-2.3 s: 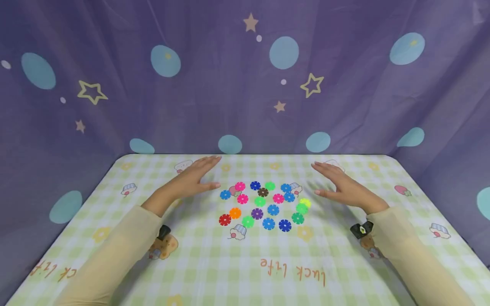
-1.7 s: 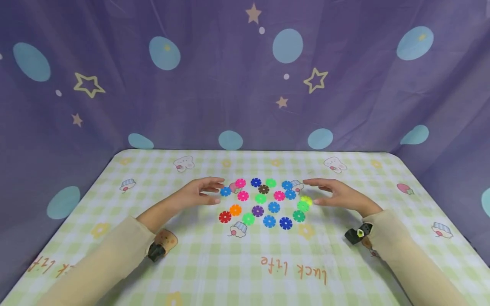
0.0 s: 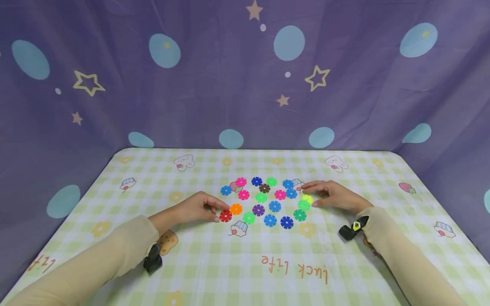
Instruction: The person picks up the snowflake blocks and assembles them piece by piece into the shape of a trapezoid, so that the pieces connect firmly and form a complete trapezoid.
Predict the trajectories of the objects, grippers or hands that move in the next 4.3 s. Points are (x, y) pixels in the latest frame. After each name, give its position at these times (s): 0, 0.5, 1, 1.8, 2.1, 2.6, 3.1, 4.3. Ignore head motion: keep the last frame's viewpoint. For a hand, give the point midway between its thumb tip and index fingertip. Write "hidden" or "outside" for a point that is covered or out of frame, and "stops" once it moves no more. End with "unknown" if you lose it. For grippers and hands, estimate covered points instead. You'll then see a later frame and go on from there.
red snowflake block: (226, 216) (225, 217) (225, 218) (224, 219) (221, 220) (217, 221) (217, 218) (252, 178)
yellow snowflake block: (307, 199) (307, 199) (309, 198) (310, 195) (311, 194) (311, 192) (310, 185) (290, 174)
left hand: (219, 215) (219, 215) (220, 216) (220, 218) (218, 219) (215, 220) (211, 217) (246, 174)
right hand: (301, 199) (303, 200) (305, 199) (306, 195) (307, 193) (307, 190) (307, 183) (288, 174)

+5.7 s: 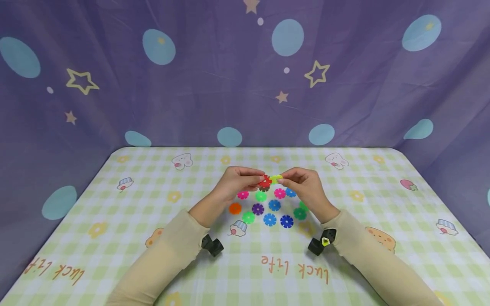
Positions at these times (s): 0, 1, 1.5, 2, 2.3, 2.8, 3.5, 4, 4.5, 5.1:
left hand: (258, 176) (264, 181) (265, 183) (259, 180) (261, 180) (261, 181) (224, 179) (221, 186) (222, 188) (218, 188)

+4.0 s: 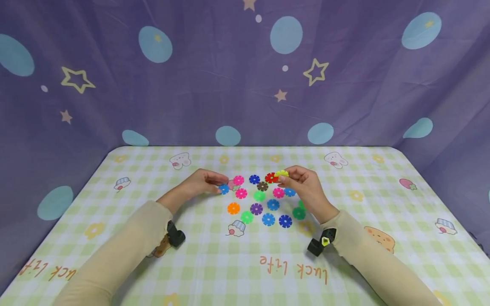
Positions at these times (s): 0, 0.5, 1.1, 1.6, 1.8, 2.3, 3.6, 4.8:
light blue snowflake block: (224, 189) (223, 189) (220, 189) (222, 185) (233, 179) (257, 173) (263, 174) (264, 173)
left hand: (220, 185) (220, 188) (216, 188) (217, 184) (227, 179) (250, 172) (256, 173) (257, 173)

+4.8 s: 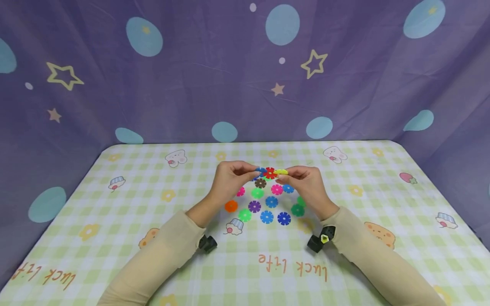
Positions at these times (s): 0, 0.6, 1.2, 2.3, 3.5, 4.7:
orange snowflake block: (231, 206) (231, 206) (231, 206) (231, 206) (232, 201) (254, 177)
left hand: (254, 171) (257, 175) (258, 177) (228, 200) (228, 199) (248, 176)

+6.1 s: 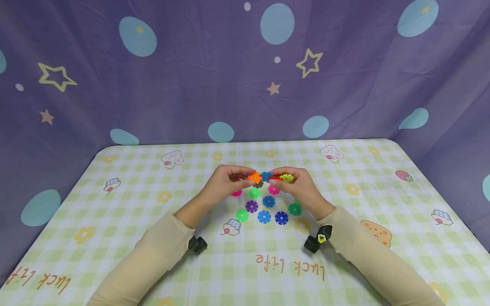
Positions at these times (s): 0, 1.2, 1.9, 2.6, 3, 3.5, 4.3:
yellow snowflake block: (287, 178) (291, 182) (291, 182) (290, 183) (289, 185) (290, 184) (283, 187)
left hand: (250, 178) (251, 182) (252, 185) (253, 186) (250, 184) (233, 186) (231, 191)
right hand: (264, 178) (264, 183) (264, 184) (262, 185) (262, 185) (263, 184) (261, 188)

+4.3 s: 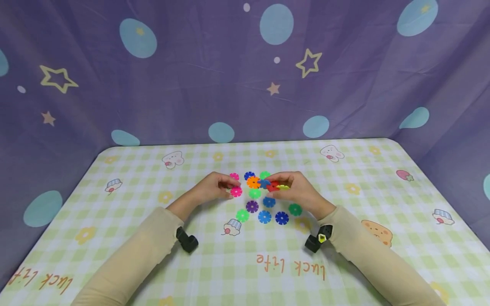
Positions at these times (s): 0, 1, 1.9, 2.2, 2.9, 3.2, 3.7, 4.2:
yellow snowflake block: (283, 187) (284, 185) (287, 181) (287, 182) (293, 180) (293, 180) (293, 180) (288, 195)
pink snowflake block: (236, 191) (234, 187) (244, 176) (246, 176) (252, 177) stops
left hand: (232, 191) (228, 185) (236, 173) (238, 174) (246, 178) stops

